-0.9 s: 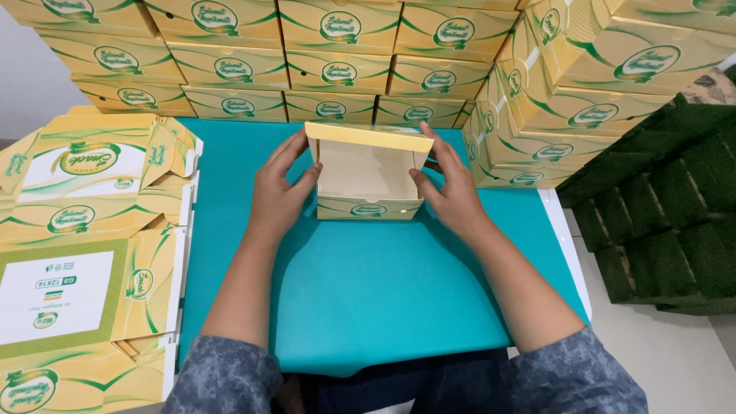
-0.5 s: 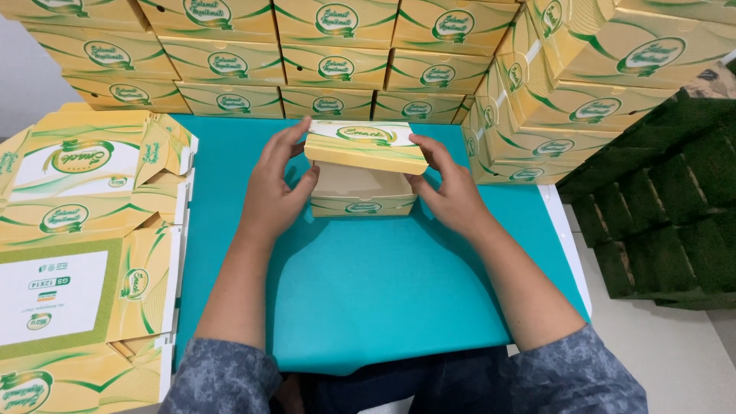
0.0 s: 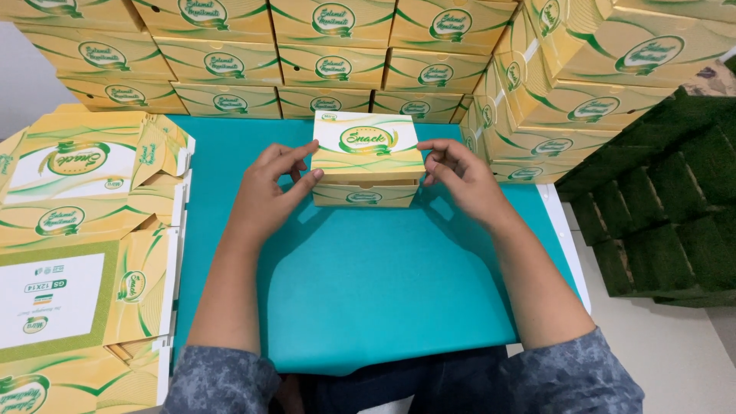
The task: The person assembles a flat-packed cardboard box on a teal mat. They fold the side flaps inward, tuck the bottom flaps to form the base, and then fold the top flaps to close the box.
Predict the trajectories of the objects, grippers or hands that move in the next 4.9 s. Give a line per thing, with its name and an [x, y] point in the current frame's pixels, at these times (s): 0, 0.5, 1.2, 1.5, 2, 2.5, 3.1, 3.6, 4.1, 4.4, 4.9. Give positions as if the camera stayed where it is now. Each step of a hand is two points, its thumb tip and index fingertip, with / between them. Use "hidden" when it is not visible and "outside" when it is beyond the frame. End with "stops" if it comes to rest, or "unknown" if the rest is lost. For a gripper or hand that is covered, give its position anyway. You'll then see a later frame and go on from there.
yellow and white snack box: [366, 156] [364, 149] [363, 144] [363, 145] [364, 143] [364, 143] [370, 143] [399, 142] [371, 145] [350, 166] [349, 162]
left hand: [320, 174]/[317, 142] [319, 163]/[314, 147] [318, 164]/[320, 150] [314, 162]/[321, 151] [313, 160]/[315, 160] [313, 168]/[313, 167] [322, 174]/[322, 155] [346, 189]/[353, 155] [344, 166]/[327, 151] [307, 187]/[282, 170] outside
right hand: [431, 166]/[421, 144] [418, 180]/[417, 157] [416, 169]/[418, 160] [416, 168]/[418, 163] [416, 170]/[417, 165] [413, 177]/[416, 172] [408, 180]/[416, 163] [406, 183]/[403, 151] [398, 183]/[414, 133] [404, 170]/[412, 145] [379, 200]/[409, 133]

